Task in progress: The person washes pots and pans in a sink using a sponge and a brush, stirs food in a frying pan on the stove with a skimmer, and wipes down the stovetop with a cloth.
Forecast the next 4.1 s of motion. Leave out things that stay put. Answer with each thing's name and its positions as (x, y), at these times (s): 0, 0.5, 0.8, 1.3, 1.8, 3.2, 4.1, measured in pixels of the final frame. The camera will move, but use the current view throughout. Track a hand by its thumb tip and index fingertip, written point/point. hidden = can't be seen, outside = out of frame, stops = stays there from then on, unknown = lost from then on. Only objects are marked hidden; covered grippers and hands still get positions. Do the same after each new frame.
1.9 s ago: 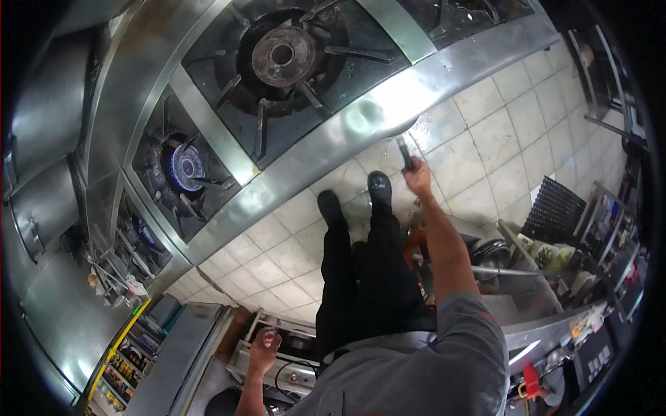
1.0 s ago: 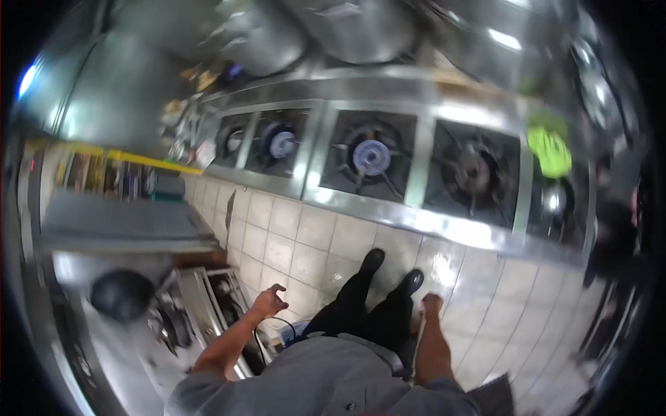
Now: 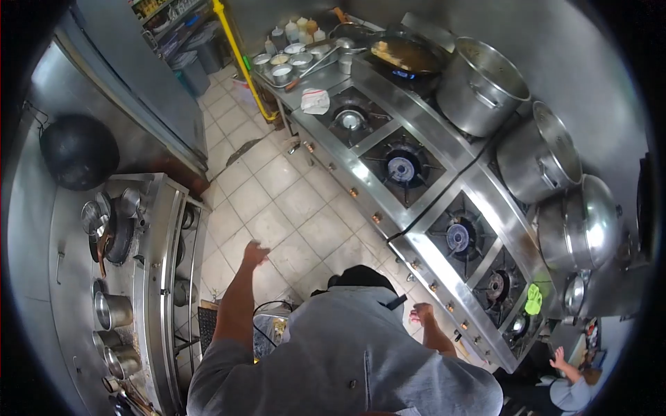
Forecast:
mesh skimmer with wooden handle: (343, 37) (343, 37) (343, 37) (343, 37) (343, 37) (387, 40) (384, 45)
white cloth with red stripe: (315, 101) (315, 101) (315, 101) (312, 93) (300, 73) stops
left hand: (270, 251)/(263, 246) (268, 198)/(261, 192) (239, 186)/(232, 186) (234, 146)/(231, 145) (258, 94)/(261, 96) (266, 70)/(276, 73) (230, 61)/(244, 60)
right hand: (413, 305)/(412, 306) (360, 201)/(361, 202) (308, 115)/(309, 113) (299, 102)/(304, 102) (300, 47)/(304, 52) (337, 48)/(342, 52) (343, 38)/(339, 40)

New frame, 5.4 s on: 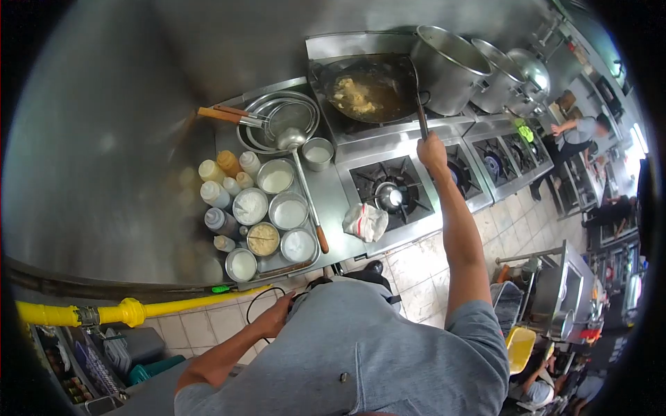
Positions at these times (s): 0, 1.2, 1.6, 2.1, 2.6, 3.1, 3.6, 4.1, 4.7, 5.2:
mesh skimmer with wooden handle: (410, 81) (388, 65) (395, 67) (397, 98) (402, 75) (387, 81) (482, 249) (536, 366) (512, 297) (491, 241)
left hand: (299, 327)/(294, 294) (309, 324)/(302, 296) (301, 325)/(296, 303) (293, 318)/(293, 305) (295, 311)/(294, 287) (373, 293)/(380, 270) (380, 328)/(379, 312) (382, 325)/(379, 314) (423, 327)/(421, 309) (461, 308)/(454, 304)
right hand: (420, 139)/(427, 140) (410, 125)/(412, 127) (420, 125)/(425, 122) (422, 135)/(423, 140) (435, 120)/(435, 125) (398, 133)/(401, 142) (470, 308)/(468, 312) (518, 360)/(524, 365) (484, 328)/(481, 331) (470, 310)/(471, 309)

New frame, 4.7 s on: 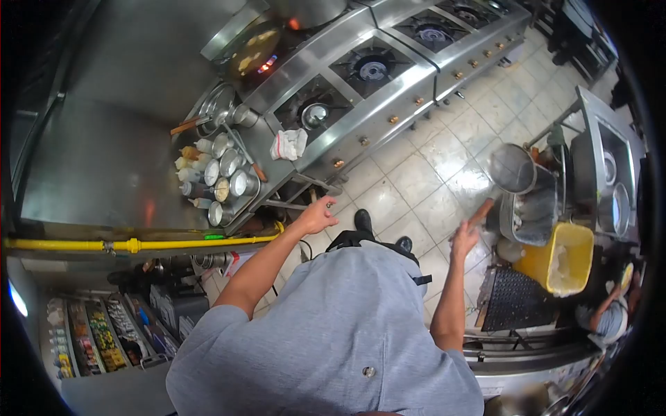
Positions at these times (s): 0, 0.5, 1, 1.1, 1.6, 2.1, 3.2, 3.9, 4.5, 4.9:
mesh skimmer with wooden handle: (510, 173) (419, 104) (205, 92) (192, 96) (213, 107) stops
white cloth with red stripe: (288, 145) (288, 145) (288, 145) (288, 145) (288, 145) (288, 144) (292, 147) (293, 147) (255, 121) (217, 83)
left hand: (335, 222)/(333, 203) (348, 187)/(352, 186) (247, 147)/(249, 139) (229, 143)/(229, 140) (206, 129)/(210, 131) (257, 145)/(254, 137) (287, 152)/(287, 143) (290, 147)/(284, 139) (233, 121)/(233, 119) (210, 86)/(207, 86)
right hand: (465, 221)/(465, 227) (386, 191)/(393, 191) (272, 176)/(271, 153) (282, 182)/(281, 167) (299, 182)/(300, 175) (289, 151)/(286, 141) (293, 158)/(291, 151) (296, 160)/(293, 155) (383, 189)/(382, 189) (373, 221)/(379, 224)

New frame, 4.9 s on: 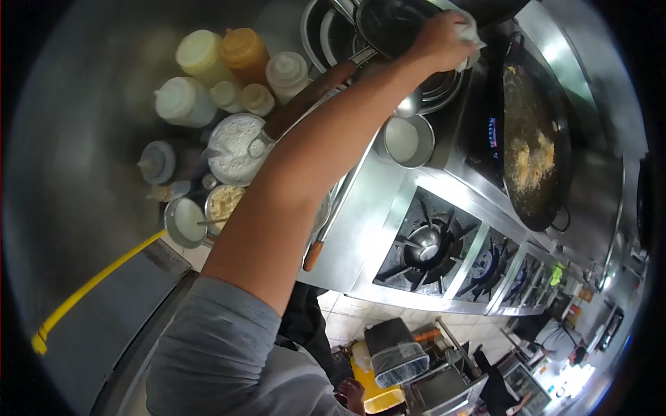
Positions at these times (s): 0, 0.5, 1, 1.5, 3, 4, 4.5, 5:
white cloth with red stripe: (465, 40) (466, 63) (407, 186) (353, 224) (356, 230) stops
left hand: (476, 46)/(465, 26) (467, 105)/(468, 101) (395, 257)/(410, 244) (362, 266)/(371, 253) (367, 267)/(376, 253) stops
right hand: (348, 383)/(346, 378) (350, 390)/(348, 385) (369, 367)/(366, 361) (358, 355)/(355, 351) (405, 291)/(411, 287) (406, 291)/(410, 286) (408, 292)/(408, 285) (405, 289)/(404, 282)

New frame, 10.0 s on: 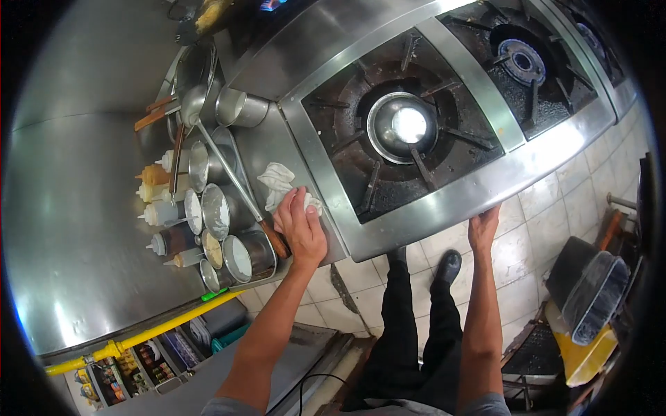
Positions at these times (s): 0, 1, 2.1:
right hand: (474, 203)/(492, 189) (477, 202)/(479, 196) (478, 201)/(474, 199)

